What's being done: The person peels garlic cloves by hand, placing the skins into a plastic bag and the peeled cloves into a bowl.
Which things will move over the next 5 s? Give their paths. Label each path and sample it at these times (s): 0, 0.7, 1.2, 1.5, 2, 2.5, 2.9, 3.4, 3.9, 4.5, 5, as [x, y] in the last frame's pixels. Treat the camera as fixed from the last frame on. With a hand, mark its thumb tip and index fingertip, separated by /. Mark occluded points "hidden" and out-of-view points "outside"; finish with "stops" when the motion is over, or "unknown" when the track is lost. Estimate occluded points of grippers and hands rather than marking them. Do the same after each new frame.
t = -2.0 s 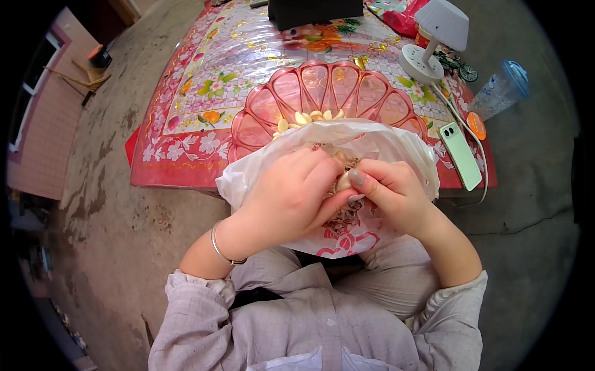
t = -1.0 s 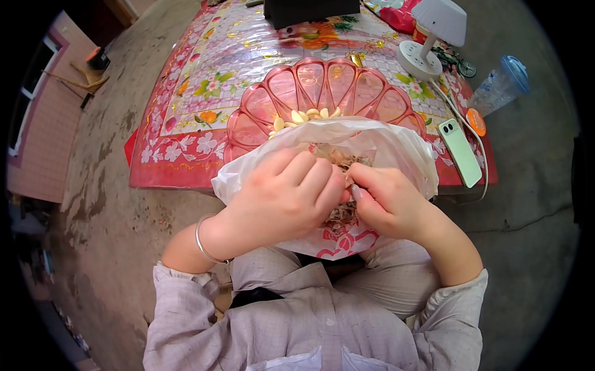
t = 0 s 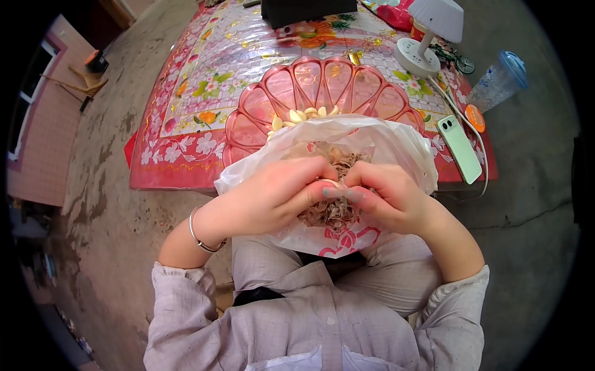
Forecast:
garlic clove: [337, 185] [333, 188] [333, 190] [332, 189] [337, 200] [346, 182] [342, 177] [330, 164] [319, 148] [325, 153] [338, 173]
left hand: [332, 188]/[325, 184] [331, 177]/[324, 184] [331, 176]/[326, 187] [331, 173]/[326, 188] [337, 187]/[331, 199] [338, 199]/[334, 171] [328, 180]/[332, 170] [319, 158]/[328, 151] [302, 139]/[318, 132] [309, 148]/[316, 143] [327, 178]/[327, 167]
right hand: [355, 193]/[354, 193] [346, 203]/[347, 198] [350, 199]/[344, 203] [348, 203]/[342, 206] [348, 207]/[347, 216] [359, 180]/[356, 207] [363, 194]/[366, 217] [357, 197]/[377, 205] [343, 197]/[350, 219] [338, 189]/[358, 209] [355, 178]/[353, 179]

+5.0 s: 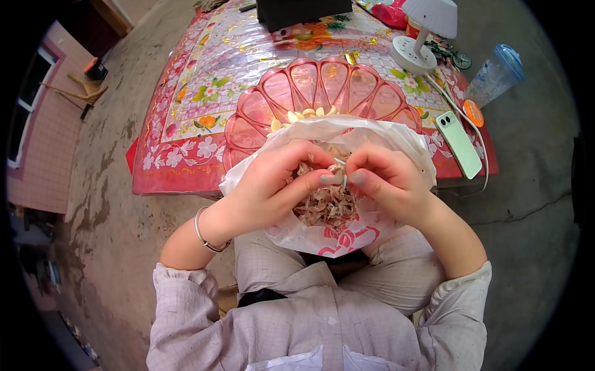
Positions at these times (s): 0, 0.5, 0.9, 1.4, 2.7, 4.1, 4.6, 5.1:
garlic clove: [336, 171] [338, 175] [337, 189] [333, 199] [337, 172] [327, 166] [336, 195] [336, 184]
left hand: [325, 176]/[325, 165] [328, 184]/[326, 171] [327, 195]/[325, 183] [327, 192]/[332, 175] [329, 178]/[324, 167] [310, 167]/[319, 153] [323, 193]/[323, 175] [328, 187]/[330, 169]
right hand: [352, 175]/[350, 176] [354, 182]/[350, 186] [345, 190]/[341, 193] [348, 199]/[345, 200] [350, 179]/[347, 163] [359, 173]/[360, 161] [342, 207]/[344, 195] [349, 190]/[347, 189]

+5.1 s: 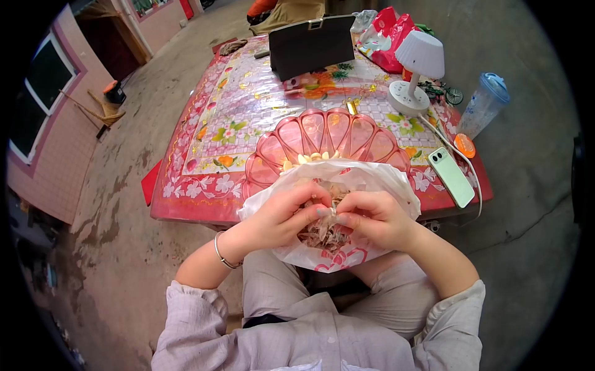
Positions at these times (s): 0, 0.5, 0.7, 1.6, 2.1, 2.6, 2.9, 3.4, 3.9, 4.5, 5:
garlic clove: [331, 212] [329, 210] [320, 202] [326, 208] [332, 209] [334, 207] [334, 204] [317, 190] [310, 186] [327, 199] [330, 201]
left hand: [324, 215]/[326, 201] [324, 216]/[327, 200] [316, 209]/[316, 191] [322, 218]/[310, 204] [326, 217]/[326, 199] [331, 215]/[329, 201] [327, 213]/[324, 201] [306, 184]/[308, 178] [297, 176]/[307, 172] [320, 198]/[325, 191] [327, 202]/[329, 193]
right hand: [341, 217]/[339, 216] [342, 215]/[337, 217] [343, 217]/[340, 218] [341, 207]/[337, 208] [349, 207]/[343, 215] [344, 203]/[339, 213] [344, 204]/[339, 212] [343, 215]/[341, 219] [338, 210]/[334, 199] [335, 209]/[341, 200] [339, 211]/[346, 206]

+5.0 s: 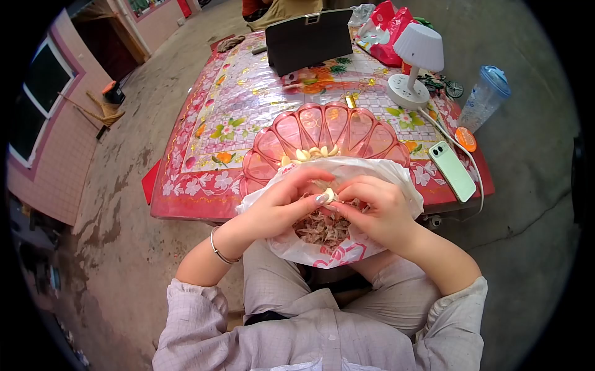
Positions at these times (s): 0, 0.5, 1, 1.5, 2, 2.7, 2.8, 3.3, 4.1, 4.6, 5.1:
garlic clove: [328, 196] [320, 192] [322, 195] [326, 195] [325, 194] [321, 201] [322, 202] [326, 204] [326, 213] [323, 220] [318, 200]
left hand: [324, 197]/[327, 187] [313, 184]/[315, 175] [314, 184]/[310, 181] [313, 182]/[313, 182] [316, 196]/[323, 185] [315, 195]/[323, 192] [317, 196]/[323, 194] [319, 195]/[323, 196] [322, 200]/[323, 208] [325, 207]/[321, 218] [308, 194]/[326, 189]
right hand: [337, 206]/[345, 200] [338, 202]/[348, 197] [331, 212]/[338, 201] [335, 199]/[329, 207] [338, 203]/[332, 198] [346, 203]/[346, 190] [343, 206]/[344, 194] [339, 212]/[340, 200] [334, 224]/[340, 214] [330, 227]/[342, 224] [334, 223]/[339, 216]

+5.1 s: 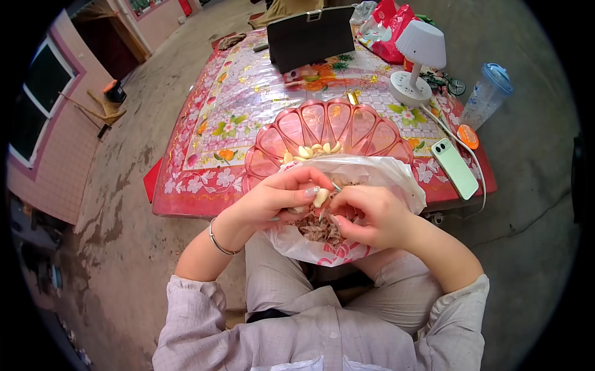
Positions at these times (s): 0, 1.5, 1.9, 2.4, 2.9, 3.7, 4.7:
garlic clove: [321, 197] [331, 219] [331, 219] [331, 218] [333, 203] [332, 200] [309, 177]
left hand: [312, 190]/[329, 186] [323, 216]/[327, 209] [322, 217]/[327, 210] [322, 217]/[324, 209] [322, 209]/[327, 199] [320, 201]/[328, 190] [306, 180]/[312, 167]
right hand: [338, 220]/[342, 213] [342, 223]/[345, 216] [337, 225]/[341, 222] [336, 228]/[338, 223] [336, 209]/[335, 213] [344, 198]/[337, 205] [347, 197]/[349, 195]

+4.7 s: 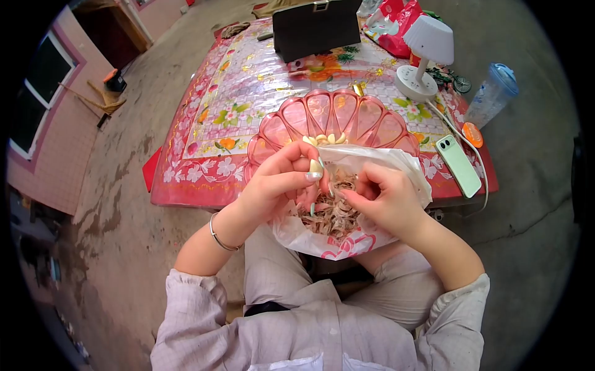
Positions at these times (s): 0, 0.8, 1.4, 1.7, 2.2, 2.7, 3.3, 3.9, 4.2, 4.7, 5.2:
garlic clove: [316, 168] [317, 167] [313, 159] [309, 162] [313, 171] [321, 166] [334, 202] [338, 208] [329, 204] [330, 209] [330, 211]
left hand: [313, 171]/[319, 157] [312, 167]/[325, 156] [305, 155]/[329, 148] [303, 157]/[320, 160] [305, 155]/[322, 172] [315, 160]/[332, 149] [336, 209]/[335, 173] [337, 224]/[336, 194] [326, 223]/[320, 188] [328, 229]/[321, 194] [328, 231]/[319, 197]
right hand: [353, 189]/[355, 188] [334, 216]/[327, 204] [342, 195]/[336, 171] [340, 195]/[335, 172] [339, 194]/[334, 177] [355, 178]/[340, 169] [344, 204]/[342, 207] [342, 211]/[334, 215] [345, 214]/[340, 219] [342, 219]/[343, 216] [342, 219]/[341, 215]

